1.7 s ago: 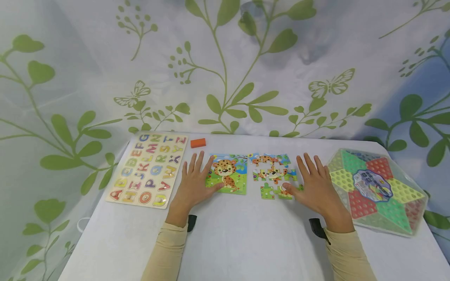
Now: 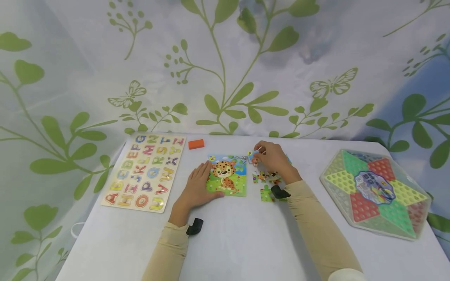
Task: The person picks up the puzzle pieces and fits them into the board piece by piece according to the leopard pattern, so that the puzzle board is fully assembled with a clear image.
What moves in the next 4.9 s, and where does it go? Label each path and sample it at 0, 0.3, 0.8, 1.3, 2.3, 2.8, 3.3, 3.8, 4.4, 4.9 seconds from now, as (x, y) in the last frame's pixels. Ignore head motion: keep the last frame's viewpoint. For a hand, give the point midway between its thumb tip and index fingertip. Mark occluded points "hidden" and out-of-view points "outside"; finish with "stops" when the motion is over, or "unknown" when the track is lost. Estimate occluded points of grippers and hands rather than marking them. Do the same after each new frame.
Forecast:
blue sky corner puzzle piece with yellow logo: (255, 158) (238, 164) (218, 163) (214, 162) stops
leopard forehead puzzle piece: (267, 160) (267, 160) (267, 160) (267, 160) (268, 160) (268, 160) (257, 158) (227, 162) (225, 161) (224, 161)
right hand: (256, 154) (242, 159) (231, 166) (218, 163) (276, 159) (273, 160) (263, 154) (236, 158) (231, 159) (230, 161)

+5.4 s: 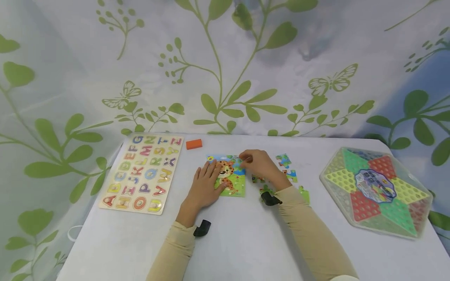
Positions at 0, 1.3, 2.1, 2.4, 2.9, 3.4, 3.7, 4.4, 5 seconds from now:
blue corner puzzle piece with tree foliage: (283, 160) (285, 158) (239, 163) stops
right hand: (244, 161) (288, 157) (248, 158) (241, 161) (240, 160) (240, 162) (238, 163) (248, 159) (263, 177)

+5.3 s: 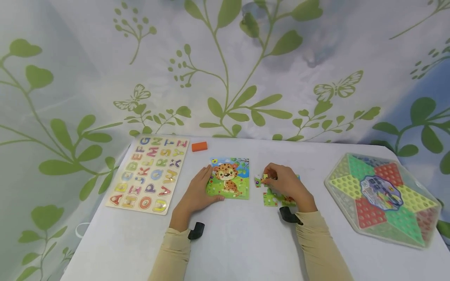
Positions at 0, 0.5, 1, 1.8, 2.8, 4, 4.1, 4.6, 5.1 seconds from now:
green edge puzzle piece with leopard cheek: (261, 180) (226, 178) (217, 176) (215, 176) (216, 176) (216, 176) (216, 176) (216, 176) hidden
leopard face puzzle piece: (279, 179) (279, 179) (279, 179) (279, 179) (279, 179) (280, 179) (280, 179) (276, 175) (248, 177)
right hand: (267, 179) (236, 176) (222, 173) (222, 176) (233, 177) (286, 181) (286, 181) (283, 172) (256, 173)

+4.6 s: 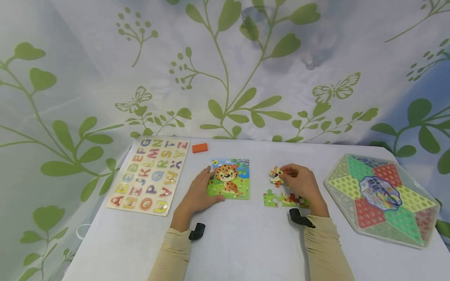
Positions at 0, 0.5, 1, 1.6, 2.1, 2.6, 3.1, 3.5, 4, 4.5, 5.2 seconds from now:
leopard face puzzle piece: (276, 176) (248, 178) (228, 175) (228, 177) stops
blue and green edge puzzle piece: (295, 182) (295, 182) (295, 182) (295, 182) (295, 182) (295, 182) (295, 183) (295, 182) (267, 174) (242, 178) (242, 177)
left hand: (223, 185) (225, 182) (227, 183) (230, 184) (230, 184) (230, 184) (231, 184) (230, 183) (231, 184) (235, 185) (237, 186)
right hand: (283, 173) (256, 174) (234, 173) (235, 174) (242, 174) (292, 173) (301, 181) (301, 181) (274, 170) (250, 173) (246, 175)

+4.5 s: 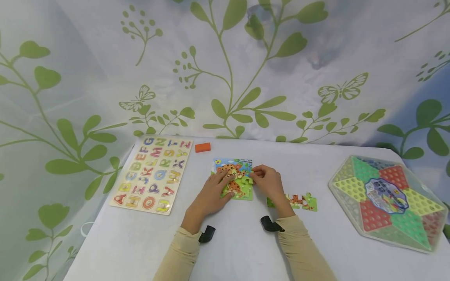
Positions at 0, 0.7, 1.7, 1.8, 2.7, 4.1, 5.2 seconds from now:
green grass corner puzzle piece: (271, 202) hidden (273, 199) (273, 199) (274, 199) (217, 188) (220, 192)
left hand: (237, 185) (240, 186) (232, 184) (228, 183) (224, 184) stops
right hand: (253, 173) (250, 175) (274, 194) (275, 197) (273, 201) (219, 183) (282, 192)

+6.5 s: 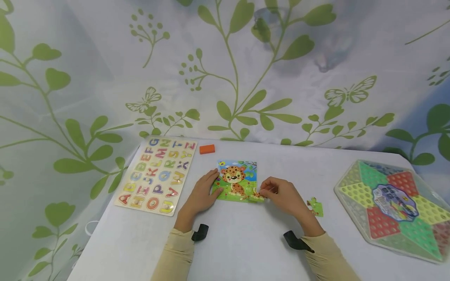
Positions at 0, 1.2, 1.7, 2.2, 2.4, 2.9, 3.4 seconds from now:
leopard paws puzzle piece: (257, 194) (235, 192) stops
right hand: (264, 192) (240, 188) (240, 190) (253, 193) (272, 197) (316, 205) (318, 210)

